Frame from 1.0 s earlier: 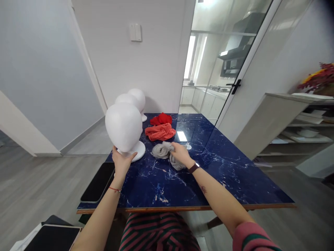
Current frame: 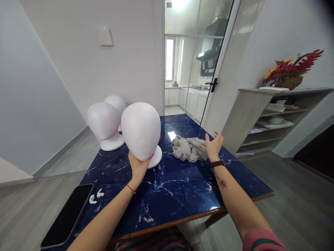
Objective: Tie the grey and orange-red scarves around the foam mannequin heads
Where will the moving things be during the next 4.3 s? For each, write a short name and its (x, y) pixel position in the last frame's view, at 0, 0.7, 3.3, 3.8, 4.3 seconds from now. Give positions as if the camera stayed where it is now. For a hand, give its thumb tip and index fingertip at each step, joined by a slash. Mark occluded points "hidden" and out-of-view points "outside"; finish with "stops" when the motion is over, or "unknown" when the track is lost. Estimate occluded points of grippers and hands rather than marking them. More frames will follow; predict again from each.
grey scarf: (189, 149) (198, 148) (195, 112) (173, 87) (176, 141)
left hand: (153, 154)/(137, 145) (150, 165)/(132, 155) unknown
right hand: (206, 135)/(213, 132) (229, 115)/(223, 118) (216, 69)/(209, 89) (194, 81)/(187, 79) (171, 122)/(169, 121)

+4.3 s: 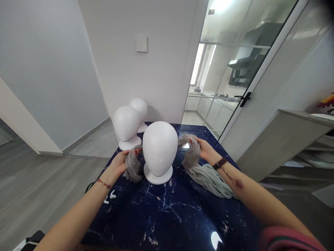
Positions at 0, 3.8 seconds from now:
grey scarf: (194, 162) (177, 179)
left hand: (132, 152)/(138, 147) (159, 185)/(160, 183)
right hand: (192, 138)/(190, 137) (195, 163)/(186, 162)

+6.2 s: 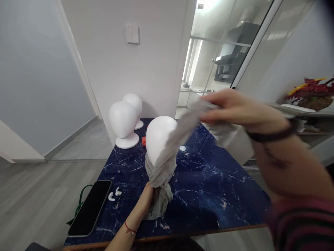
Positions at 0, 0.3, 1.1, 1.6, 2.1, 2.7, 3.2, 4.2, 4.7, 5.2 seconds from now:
grey scarf: (164, 169) (159, 179) (164, 190) (161, 185) (159, 192) (164, 184) (167, 180) (168, 181) (165, 183) (156, 177)
left hand: (160, 178)/(163, 180) (159, 183)/(155, 174) (157, 184)/(162, 181) (164, 206)/(170, 200) unknown
right hand: (204, 117)/(194, 121) (155, 112)/(157, 114) (173, 187)/(177, 178) (165, 184)/(155, 191) (163, 190)/(156, 194) (177, 193)/(177, 186) (174, 198)/(171, 202) (180, 165)/(171, 162) (171, 179)/(168, 176) (185, 153)/(185, 153)

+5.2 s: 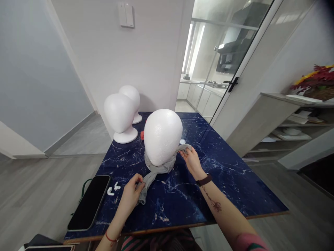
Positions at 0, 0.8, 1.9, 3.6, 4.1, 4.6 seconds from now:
white foam mannequin head: (163, 137) (163, 137) (163, 137) hidden hidden (199, 105)
grey scarf: (156, 171) (163, 180) (159, 182) hidden hidden (193, 123)
right hand: (185, 147)/(185, 147) (179, 188)/(177, 183) (159, 183)/(163, 184) unknown

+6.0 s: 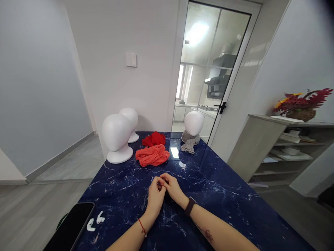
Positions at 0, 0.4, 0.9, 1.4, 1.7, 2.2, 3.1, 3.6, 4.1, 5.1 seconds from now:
white foam mannequin head: (117, 137) (117, 137) (117, 137) (117, 137) (117, 137) (117, 137) hidden hidden (150, 148) (153, 150)
orange-red scarf: (152, 155) (152, 155) (152, 155) (152, 155) (152, 155) (164, 171) (179, 179) (183, 171) (185, 168) (204, 141)
right hand: (160, 180)/(159, 180) (161, 180)/(163, 180) (162, 179)/(164, 179) (163, 181)/(164, 180) (160, 172)/(158, 164) (163, 178)/(162, 172) (181, 183)/(180, 184) (193, 176)/(186, 166) (199, 167)/(195, 163) (250, 137)/(224, 132)

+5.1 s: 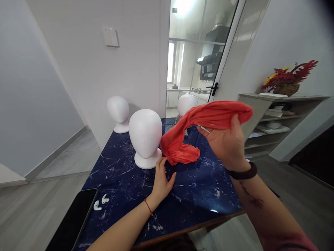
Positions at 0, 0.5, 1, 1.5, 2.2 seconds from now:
orange-red scarf: (193, 122) (169, 180) (168, 173) (203, 167) (176, 195)
left hand: (173, 172)/(167, 158) (182, 187)/(186, 180) (140, 168)/(139, 168) (140, 180)/(137, 178) (153, 226)/(161, 195)
right hand: (233, 112)/(211, 110) (167, 168)/(160, 152) (205, 173)/(204, 171) (235, 122)/(229, 120) (196, 193)/(188, 187)

